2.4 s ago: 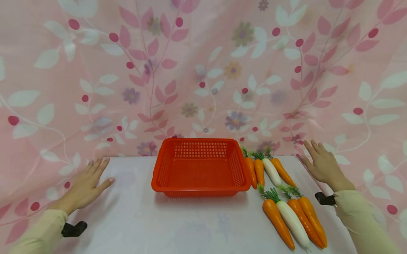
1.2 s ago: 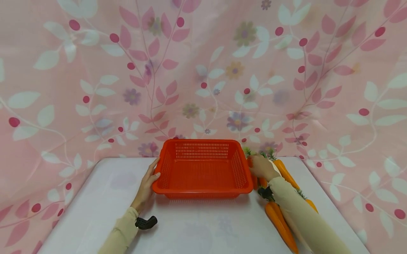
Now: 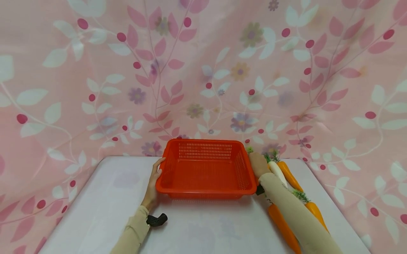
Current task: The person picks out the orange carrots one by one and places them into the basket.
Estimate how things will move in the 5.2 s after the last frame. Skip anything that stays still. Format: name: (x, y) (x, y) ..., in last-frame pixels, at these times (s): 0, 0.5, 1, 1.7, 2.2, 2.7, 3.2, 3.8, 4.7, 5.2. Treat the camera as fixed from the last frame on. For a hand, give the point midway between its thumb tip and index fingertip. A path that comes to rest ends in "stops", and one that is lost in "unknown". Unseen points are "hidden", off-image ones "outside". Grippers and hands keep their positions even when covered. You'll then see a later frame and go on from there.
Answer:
orange carrot with green top: hidden hidden (255, 164) (256, 152) (247, 149) (225, 153) (207, 157) (190, 162) (184, 167) (183, 170)
right hand: (248, 163) (248, 162) (253, 156) (259, 143) (247, 141) (226, 144) (209, 148) (191, 153) (184, 159) (184, 160)

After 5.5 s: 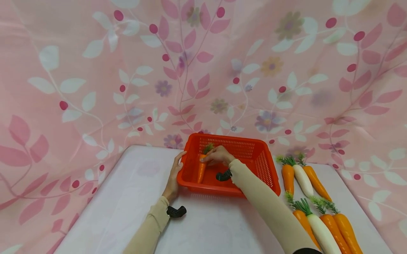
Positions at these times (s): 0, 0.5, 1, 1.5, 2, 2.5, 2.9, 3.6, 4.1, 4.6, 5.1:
right hand: (201, 159) (198, 160) (197, 162) (202, 164) (216, 155) (246, 143) (271, 149) (283, 170) (289, 165) (285, 172) (283, 173)

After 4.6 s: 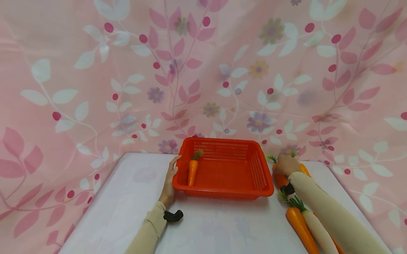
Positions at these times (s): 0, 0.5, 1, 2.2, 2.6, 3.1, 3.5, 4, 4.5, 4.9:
orange carrot with green top: (282, 179) (281, 179) (282, 177) (276, 158) (268, 156) (250, 158) (234, 161) (215, 165) (207, 169) (205, 171)
right hand: (278, 171) (276, 171) (276, 171) (276, 146) (266, 145) (249, 146) (234, 150) (217, 154) (208, 160) (205, 162)

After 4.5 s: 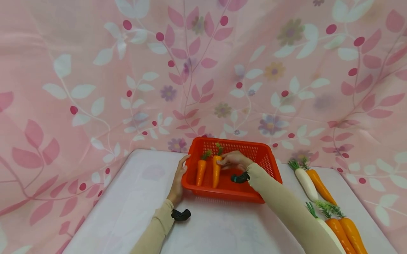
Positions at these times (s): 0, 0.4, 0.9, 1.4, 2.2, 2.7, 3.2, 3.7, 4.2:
right hand: (217, 160) (214, 162) (214, 162) (212, 163) (210, 163) (212, 162) (221, 159) (255, 140) (303, 150)

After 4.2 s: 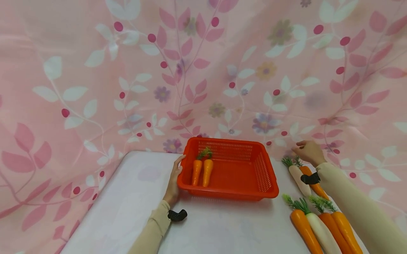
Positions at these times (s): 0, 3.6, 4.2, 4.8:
orange carrot with green top: (315, 184) (314, 180) (314, 170) (292, 163)
right hand: (295, 147) (314, 170) (317, 160) (295, 154)

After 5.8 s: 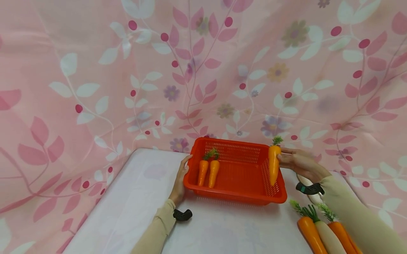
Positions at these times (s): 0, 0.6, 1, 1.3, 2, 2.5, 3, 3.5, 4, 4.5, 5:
orange carrot with green top: (274, 164) (245, 166) (237, 167) (231, 168) (227, 174) stops
right hand: (273, 153) (247, 155) (238, 155) (232, 157) (227, 164) (225, 165) (224, 164) (223, 166) (224, 166) (225, 167) (241, 161)

